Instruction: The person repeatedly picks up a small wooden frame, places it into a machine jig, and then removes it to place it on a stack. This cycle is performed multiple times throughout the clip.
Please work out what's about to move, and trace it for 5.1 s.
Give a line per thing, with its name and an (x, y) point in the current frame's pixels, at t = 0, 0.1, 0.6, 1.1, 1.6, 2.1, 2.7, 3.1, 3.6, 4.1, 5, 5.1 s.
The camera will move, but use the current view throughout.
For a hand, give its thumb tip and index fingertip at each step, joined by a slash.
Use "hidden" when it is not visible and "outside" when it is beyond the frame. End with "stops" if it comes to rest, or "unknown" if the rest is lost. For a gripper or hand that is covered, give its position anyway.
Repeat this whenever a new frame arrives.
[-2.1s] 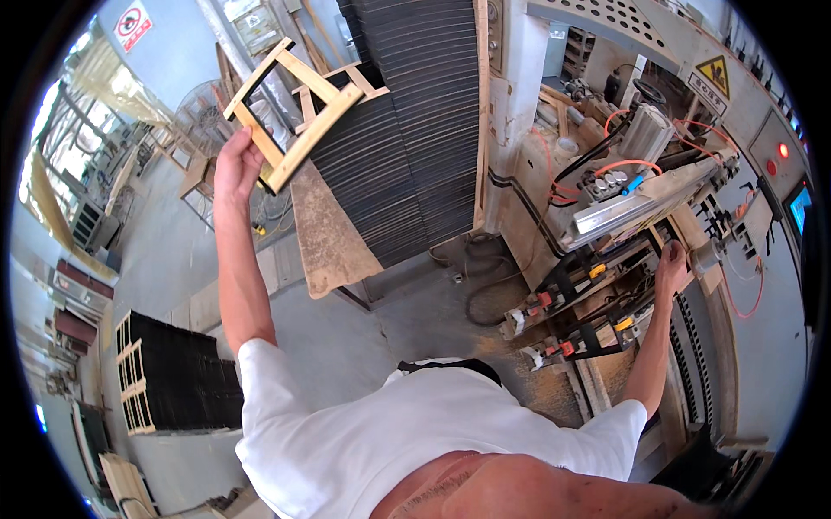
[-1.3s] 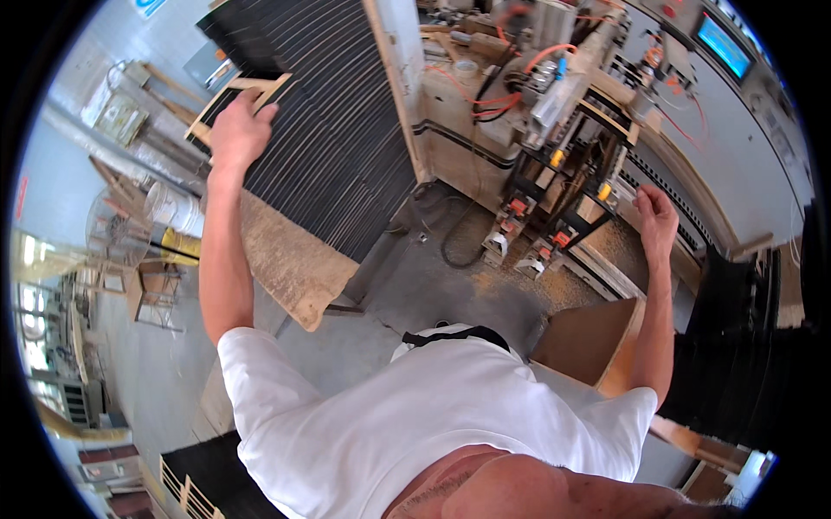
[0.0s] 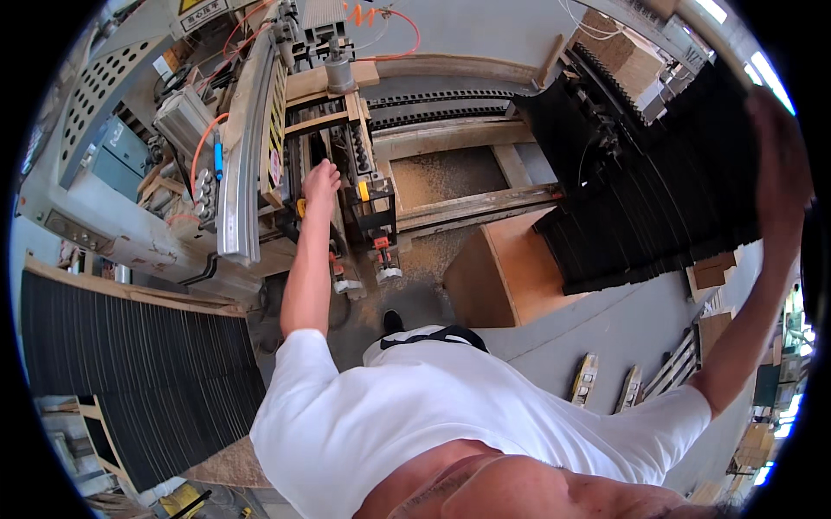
small wooden frame: (318, 114) (318, 114) (318, 114) (318, 148) (323, 180) (318, 272) (316, 320) (327, 294) (312, 316) (201, 425) (101, 448) (101, 448)
small wooden frame: hidden (639, 31) (442, 120) (323, 136) (320, 120) (311, 120) (310, 113) (307, 117) (313, 117) (307, 116) (315, 116) (315, 116)
left hand: (329, 160)/(334, 162) (313, 147)/(319, 152) (308, 126)/(312, 132) (325, 175)/(325, 167) (323, 207)/(320, 200) (322, 307)/(318, 299) (322, 331)/(321, 325) (334, 311)/(334, 306) (319, 336)/(315, 331) (224, 476)/(211, 463) (121, 499)/(119, 488) outside/(150, 513)

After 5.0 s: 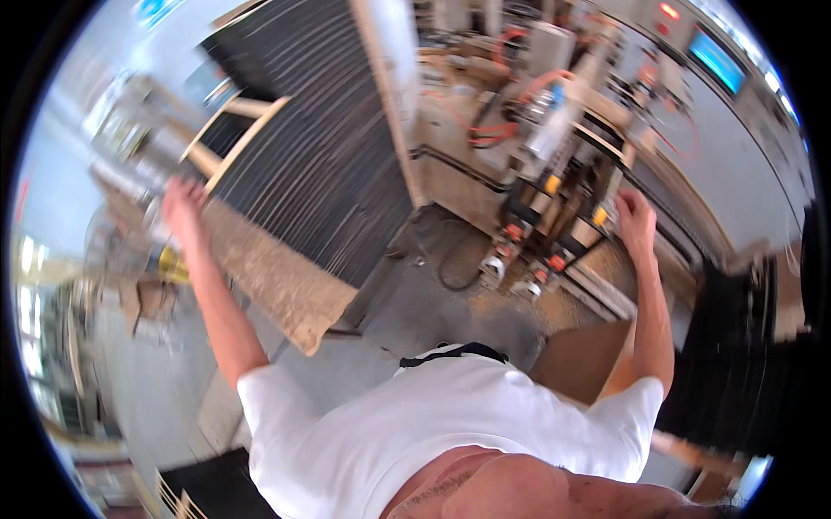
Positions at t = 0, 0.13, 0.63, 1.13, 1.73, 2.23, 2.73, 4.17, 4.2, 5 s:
small wooden frame: (601, 136) (601, 136) (601, 136) (601, 136) (601, 136) (599, 146) (595, 156) (454, 282) (456, 281) (495, 259)
small wooden frame: hidden hidden hidden hidden (704, 264) (657, 196) (602, 156) (598, 134) stops
left hand: (176, 184)/(186, 179) (181, 234)/(192, 219) (547, 288)/(549, 286) (579, 269)/(580, 269) (583, 140)/(576, 151) (579, 152)/(578, 156) (576, 176)/(578, 172) (435, 295)/(435, 291) (437, 294)/(437, 290) (481, 270)/(480, 267)
right hand: (620, 198)/(621, 195) (668, 199)/(671, 191) unknown

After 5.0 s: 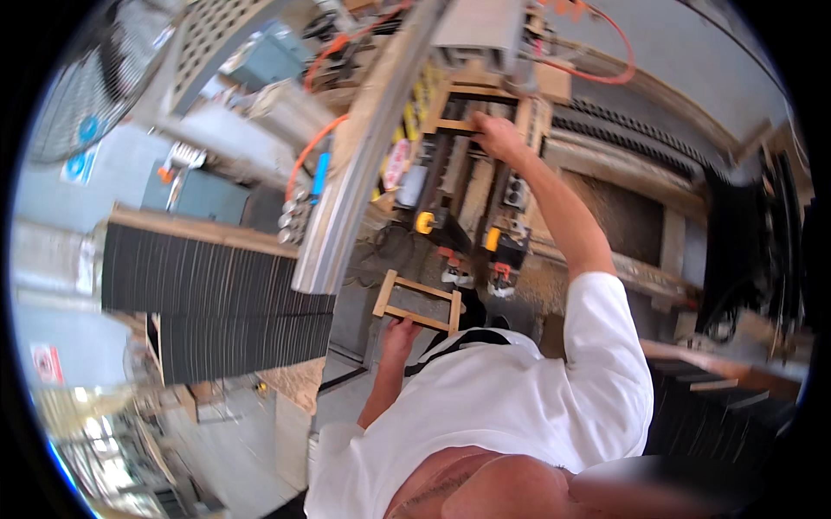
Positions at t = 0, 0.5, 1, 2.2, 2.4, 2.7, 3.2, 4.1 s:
small wooden frame: (418, 304) (373, 325) (166, 375) (151, 314) (151, 338) stops
small wooden frame: (478, 114) (474, 111) (459, 127) (481, 126) (481, 126) (481, 126) (481, 126) (477, 161)
left hand: (409, 317)/(410, 311) (367, 345)/(364, 332) (160, 404)/(159, 393) (160, 307)/(147, 299) (177, 351)/(170, 339) (387, 328)/(392, 316) (474, 144)/(478, 150) (467, 185)/(472, 175)

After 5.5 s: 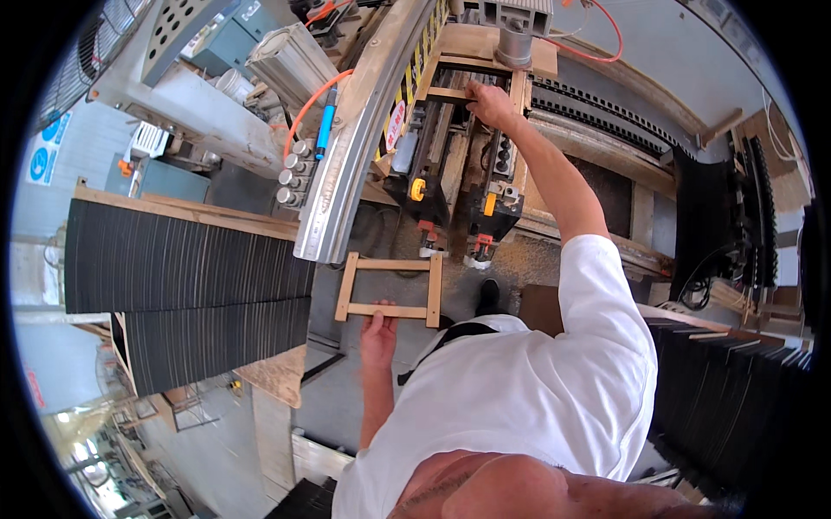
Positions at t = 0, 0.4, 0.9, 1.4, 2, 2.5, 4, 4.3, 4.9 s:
small wooden frame: (390, 288) (379, 298) (413, 278) (352, 303) (117, 397) (117, 346) stops
small wooden frame: (473, 83) (471, 85) (468, 81) (467, 82) (455, 90) (467, 88) stops
left hand: (378, 313)/(376, 303) (375, 318)/(375, 311) (410, 288)/(410, 281) (350, 321)/(343, 308) (119, 413)/(117, 402) (107, 356)/(114, 353) (457, 208)/(463, 202) (453, 110)/(461, 113) (462, 97)/(463, 90)
right hand: (470, 106)/(471, 95) (469, 108)/(471, 95) (470, 106)/(472, 92) (466, 105)/(464, 91) (450, 105)/(453, 98) (474, 199)/(478, 194) unknown

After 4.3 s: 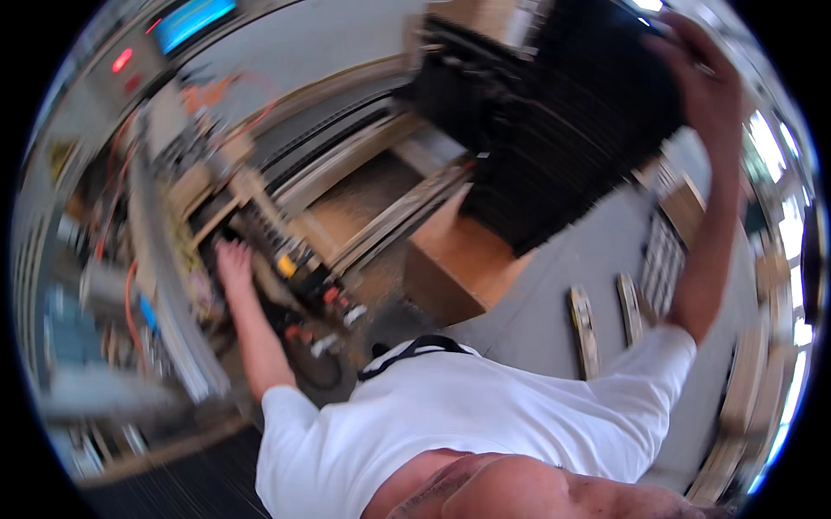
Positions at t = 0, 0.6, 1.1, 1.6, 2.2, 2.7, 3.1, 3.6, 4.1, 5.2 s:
small wooden frame: (212, 213) (212, 213) (244, 236) (241, 247) (285, 319) (301, 368) (298, 367) (311, 365) (282, 437) hidden
small wooden frame: hidden (351, 185) (239, 226) (233, 228) (220, 212) (220, 210) (218, 209) (214, 210) (211, 216) (219, 210)
left hand: (223, 239)/(231, 236) (222, 226)/(221, 222) (249, 262)/(247, 258) (247, 269)/(245, 262) (301, 354)/(293, 346) (315, 396)/(310, 389) (309, 388)/(306, 383) (316, 376)/(313, 373) (300, 458)/(288, 455) unknown
right hand: (661, 55)/(660, 32) (368, 217)/(360, 205) (261, 241)/(252, 234) (256, 242)/(245, 237) (235, 223)/(227, 219) (233, 224)/(219, 216) (234, 227)/(220, 217) (231, 224)/(216, 218) (229, 222)/(215, 217) (287, 302)/(284, 298)

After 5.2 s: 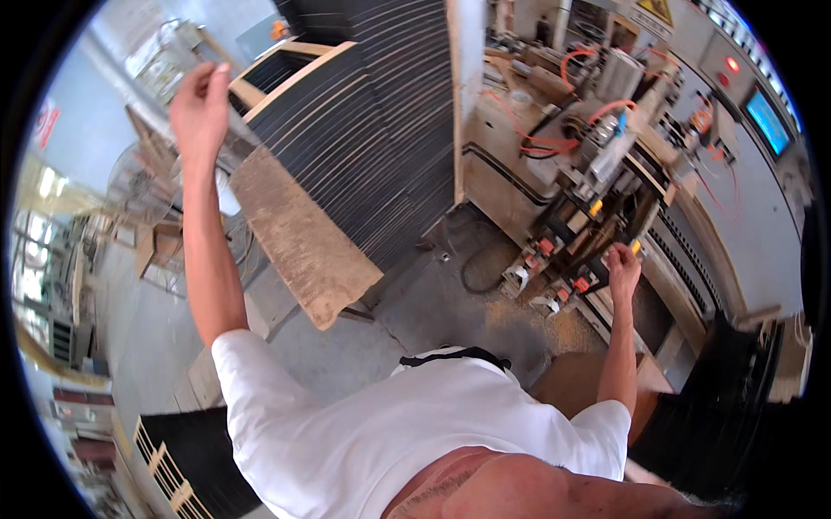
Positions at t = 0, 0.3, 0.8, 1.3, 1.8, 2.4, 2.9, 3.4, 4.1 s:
small wooden frame: (648, 173) (648, 173) (648, 173) (648, 173) (648, 173) (644, 187) (639, 191) (615, 236) (550, 257)
small wooden frame: hidden hidden hidden hidden (734, 316) (678, 213) (642, 185) (640, 168) (640, 166)
left hand: (223, 71)/(213, 73) (435, 192)/(442, 192) (548, 333)/(549, 330) (599, 277)/(599, 277) (626, 173)/(618, 183) (620, 194)/(623, 195) (616, 203)/(618, 200) (573, 258)/(573, 247) (513, 277)/(514, 269)
right hand: (611, 247)/(610, 243) (656, 262)/(660, 253) unknown

